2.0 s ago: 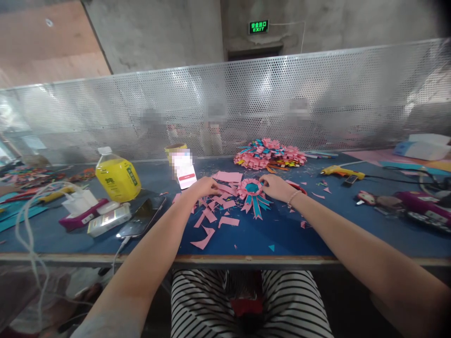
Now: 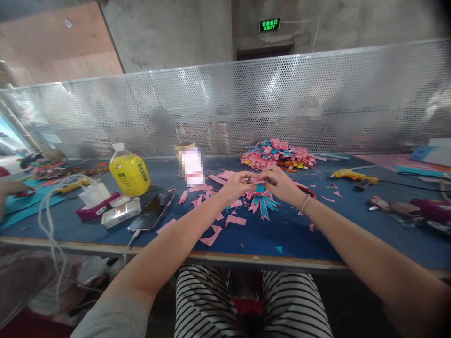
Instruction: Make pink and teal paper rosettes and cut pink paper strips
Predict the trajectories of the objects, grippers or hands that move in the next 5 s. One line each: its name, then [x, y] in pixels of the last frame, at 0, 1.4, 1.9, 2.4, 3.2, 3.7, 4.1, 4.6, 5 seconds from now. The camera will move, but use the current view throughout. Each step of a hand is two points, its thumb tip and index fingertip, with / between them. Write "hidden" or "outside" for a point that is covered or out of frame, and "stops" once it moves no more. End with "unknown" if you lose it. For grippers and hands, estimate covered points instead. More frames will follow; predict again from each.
yellow hot glue gun: [350, 176] [350, 176] [350, 176] [357, 174] [353, 167] [314, 144] [287, 160] [283, 161] [286, 159]
left hand: [258, 189]/[258, 179] [251, 177]/[245, 179] [253, 179]/[245, 180] [255, 179]/[246, 180] [252, 178]/[246, 179] [253, 185]/[248, 183] [251, 183]/[248, 184] [251, 180]/[247, 180] [257, 185]/[250, 185]

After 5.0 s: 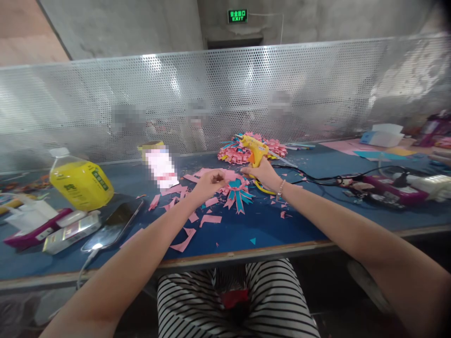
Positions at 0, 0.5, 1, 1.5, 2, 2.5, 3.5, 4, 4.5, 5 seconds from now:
small pink paper strip: [228, 176] [234, 176] [236, 177] [233, 176] [226, 170] [226, 170] [221, 168] [217, 165] [218, 167] [219, 170]
left hand: [230, 182]/[223, 183] [234, 185]/[231, 183] [234, 186]/[231, 182] [233, 181]/[228, 183] [226, 176]/[222, 177] [226, 177]/[221, 178] [222, 174]/[217, 174] [219, 169]/[206, 165] [218, 170]/[207, 165] [218, 173]/[208, 165]

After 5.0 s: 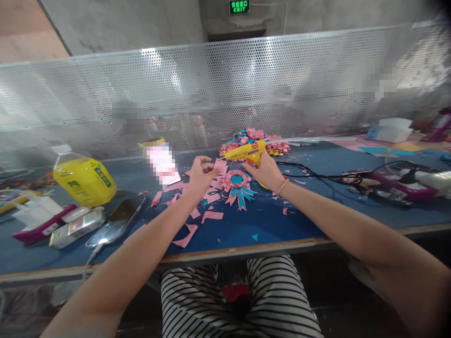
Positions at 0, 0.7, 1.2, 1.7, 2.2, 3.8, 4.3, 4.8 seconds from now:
pink and teal paper rosette: [237, 182] [237, 182] [237, 182] [237, 182] [237, 182] [234, 180] [225, 173] [220, 169]
yellow hot glue gun: [248, 151] [247, 152] [248, 152] [252, 151] [306, 153] [307, 157] [307, 157] hidden
small pink paper strip: [221, 166] [221, 167] [218, 166] [215, 162] [218, 164] [242, 163] [242, 157] [251, 152]
left hand: [219, 169]/[209, 162] [220, 169]/[209, 161] [217, 168]/[205, 161] [216, 165]/[204, 160] [217, 169]/[207, 163] [227, 185]/[220, 179] [223, 172]/[215, 168] [219, 170]/[210, 163]
right hand: [244, 164]/[252, 155] [249, 164]/[252, 161] [251, 163]/[253, 159] [251, 163]/[258, 152] [301, 158]/[310, 159] [242, 167]/[243, 167] [242, 160]/[244, 159] [251, 156]/[254, 155]

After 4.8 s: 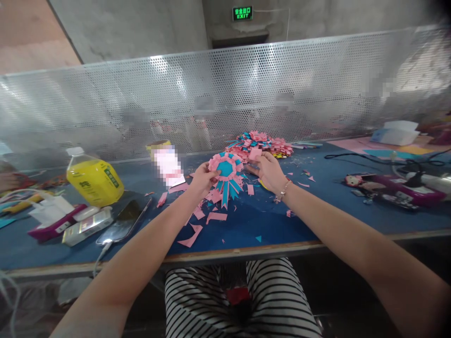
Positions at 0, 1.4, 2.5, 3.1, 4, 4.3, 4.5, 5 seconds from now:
pink and teal paper rosette: [225, 171] [227, 166] [229, 166] [231, 171] [234, 176] [234, 176] [234, 163] [232, 169]
small pink paper strip: [255, 154] [239, 160] hidden hidden hidden hidden hidden hidden
left hand: [223, 172]/[215, 165] [223, 168]/[213, 163] [226, 170]/[214, 164] [218, 171]/[216, 172] [221, 172]/[220, 174] [220, 172]/[220, 173] [225, 173]/[220, 168] [227, 174]/[220, 166]
right hand: [255, 158]/[258, 157] [241, 172]/[242, 166] [238, 173]/[242, 169] [247, 175]/[242, 174] [248, 182]/[242, 178] [250, 181]/[244, 178] [246, 176]/[243, 162] [242, 175]/[246, 163]

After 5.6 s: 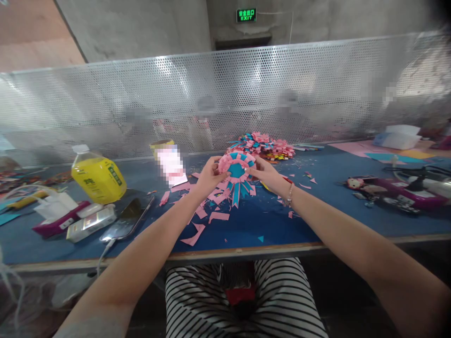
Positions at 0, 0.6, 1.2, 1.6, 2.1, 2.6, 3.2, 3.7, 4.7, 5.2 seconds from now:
left hand: [231, 174]/[225, 161] [228, 174]/[224, 161] [231, 176]/[227, 155] [229, 178]/[226, 155] [229, 177]/[225, 156] [228, 176]/[226, 157] [220, 168]/[228, 164] [220, 168]/[228, 165] [226, 174]/[232, 170] [225, 174]/[228, 173]
right hand: [244, 170]/[245, 164] [248, 166]/[251, 164] [245, 169]/[245, 155] [245, 170]/[244, 157] [244, 170]/[244, 158] [245, 170]/[245, 158] [253, 167]/[249, 168] [252, 171]/[249, 174] [250, 172]/[247, 176] [247, 177]/[245, 181]

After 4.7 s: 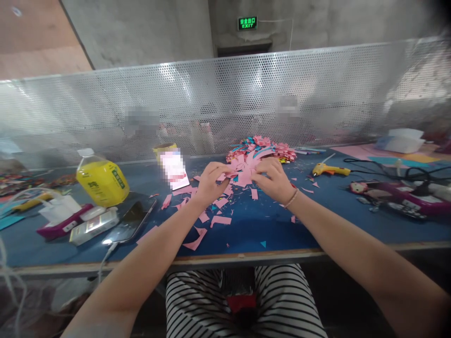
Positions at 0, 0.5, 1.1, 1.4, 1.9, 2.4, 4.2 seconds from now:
pink and teal paper rosette: [242, 170] [241, 171] [242, 172] [241, 172] [240, 173] [238, 171] [245, 193]
yellow hot glue gun: [328, 170] [328, 170] [328, 170] [328, 170] [328, 170] [328, 170] [310, 146]
left hand: [229, 177]/[235, 174] [227, 177]/[231, 177] [226, 173]/[231, 173] [227, 174]/[233, 174] [226, 173]/[231, 174] [224, 179]/[233, 168] [229, 189]/[235, 188]
right hand: [253, 175]/[250, 180] [249, 180]/[248, 185] [249, 179]/[248, 182] [249, 180]/[247, 183] [249, 185]/[245, 186] [250, 179]/[245, 180] [309, 160]/[308, 156]

